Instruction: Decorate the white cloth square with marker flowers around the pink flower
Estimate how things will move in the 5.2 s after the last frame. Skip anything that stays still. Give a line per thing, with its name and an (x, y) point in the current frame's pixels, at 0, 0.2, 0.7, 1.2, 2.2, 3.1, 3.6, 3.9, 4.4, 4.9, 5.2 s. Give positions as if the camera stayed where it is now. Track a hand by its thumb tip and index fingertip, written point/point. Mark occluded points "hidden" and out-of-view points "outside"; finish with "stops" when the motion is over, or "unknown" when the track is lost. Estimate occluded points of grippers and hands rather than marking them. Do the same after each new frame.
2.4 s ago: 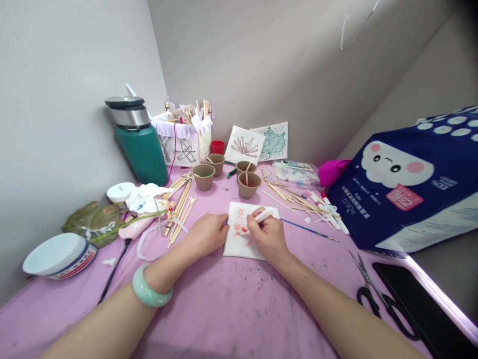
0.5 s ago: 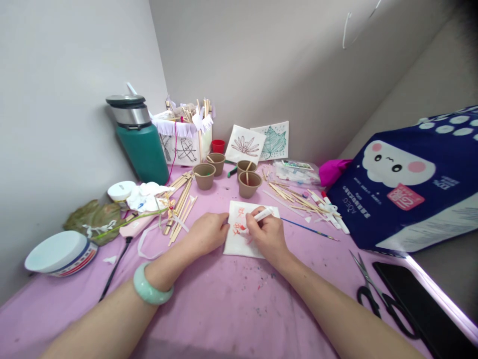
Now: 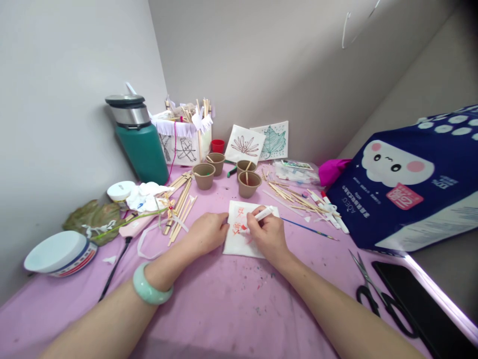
white marker with orange-red tip: (258, 216) (258, 216) (257, 218) (280, 206) (255, 224) (266, 221) (301, 202) (292, 204) (281, 207) (253, 222) (253, 222)
right hand: (248, 214)/(251, 224) (250, 215)/(251, 224) (249, 216)/(251, 226) (267, 202)/(269, 212) (246, 222)/(248, 233) (257, 215)/(259, 225) (294, 194)/(291, 202) (282, 197)/(281, 206) (271, 200)/(271, 208) (244, 219)/(246, 227) (243, 220)/(245, 228)

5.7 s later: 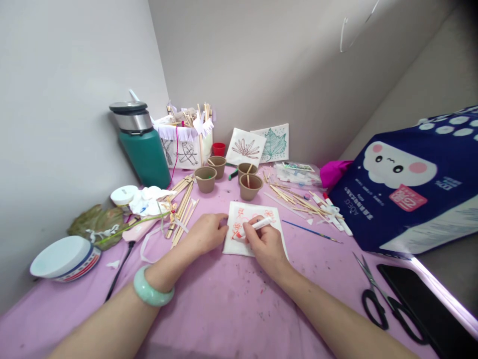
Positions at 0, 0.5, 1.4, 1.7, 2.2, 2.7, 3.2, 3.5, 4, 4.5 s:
white marker with orange-red tip: (255, 226) (270, 223) (262, 230) (268, 226) (280, 220) (296, 230) (292, 230) (296, 230) (297, 226) (256, 284)
right hand: (246, 224)/(248, 233) (261, 219)/(263, 229) (256, 227)/(258, 236) (259, 223)/(260, 232) (271, 216)/(272, 226) (288, 225)/(291, 236) (286, 226)/(288, 236) (290, 227)/(292, 238) (288, 224)/(284, 226) (260, 286)/(245, 280)

